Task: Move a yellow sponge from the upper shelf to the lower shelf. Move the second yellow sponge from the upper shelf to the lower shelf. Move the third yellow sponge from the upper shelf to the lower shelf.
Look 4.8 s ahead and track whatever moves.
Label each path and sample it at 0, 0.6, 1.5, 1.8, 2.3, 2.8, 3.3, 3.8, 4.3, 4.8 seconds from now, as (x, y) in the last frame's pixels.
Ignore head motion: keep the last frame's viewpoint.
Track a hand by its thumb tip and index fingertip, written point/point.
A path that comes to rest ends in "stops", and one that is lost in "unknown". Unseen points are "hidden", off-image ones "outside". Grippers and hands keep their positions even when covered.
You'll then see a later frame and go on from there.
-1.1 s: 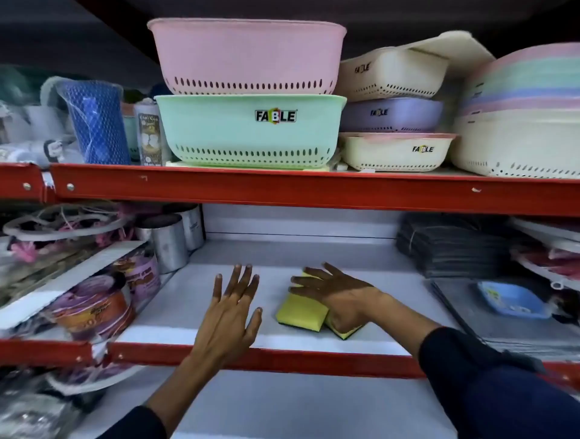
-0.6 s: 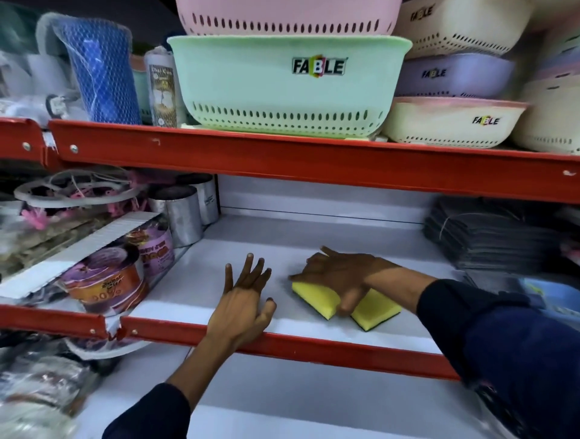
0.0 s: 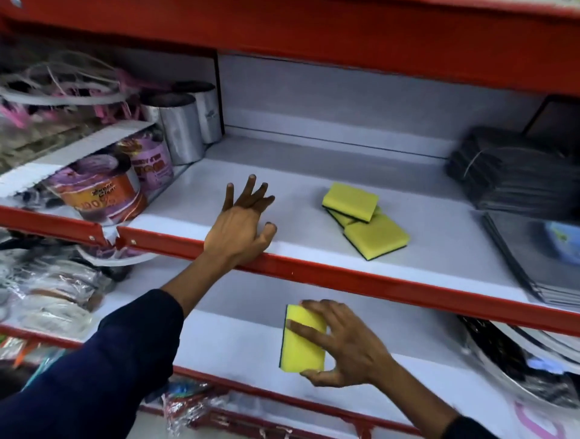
yellow sponge: (304, 339) (312, 366) stops
yellow sponge: (350, 201) (350, 201) (359, 191) (384, 290) (353, 365) (358, 378) stops
yellow sponge: (375, 235) (375, 235) (375, 235) (375, 235) (375, 235) (375, 235) (378, 228) (441, 305) (405, 389) (399, 388)
right hand: (300, 370)/(289, 317) (313, 342)/(302, 318) (346, 206)/(372, 153) (360, 298)/(388, 258) (338, 364)/(363, 343) (381, 296)/(382, 297) (360, 235)/(402, 212) (428, 334)/(455, 275) (400, 411)/(406, 357) (407, 355)/(405, 334)

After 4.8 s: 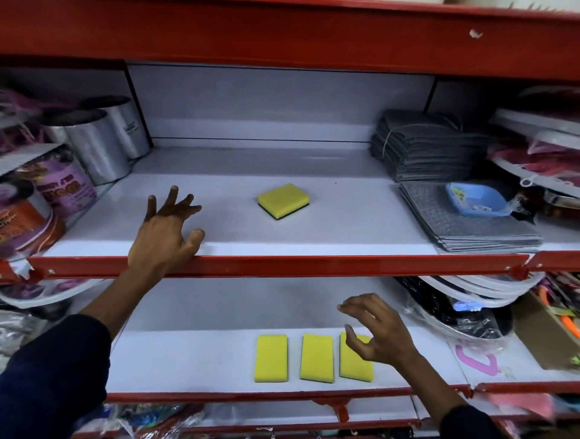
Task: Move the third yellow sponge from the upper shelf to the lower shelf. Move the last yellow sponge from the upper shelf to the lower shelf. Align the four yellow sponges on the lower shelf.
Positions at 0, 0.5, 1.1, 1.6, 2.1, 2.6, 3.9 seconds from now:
yellow sponge: (271, 358) (271, 358) (271, 358) (271, 358) (261, 357) (265, 360) (262, 369)
yellow sponge: (283, 201) (278, 199) (248, 261) (226, 355) (229, 356) (236, 357) (237, 370)
left hand: (197, 228)/(198, 205) (196, 228)/(196, 203) (196, 229)/(197, 203) (195, 230)/(197, 204) (194, 265)/(203, 249) (230, 374)/(230, 353) (237, 376)/(234, 362)
right hand: (345, 322)/(340, 304) (268, 210)/(292, 183) (240, 294)/(248, 239) (229, 380)/(221, 334) (262, 350)/(268, 322) (270, 365)/(270, 342) (266, 381)/(258, 364)

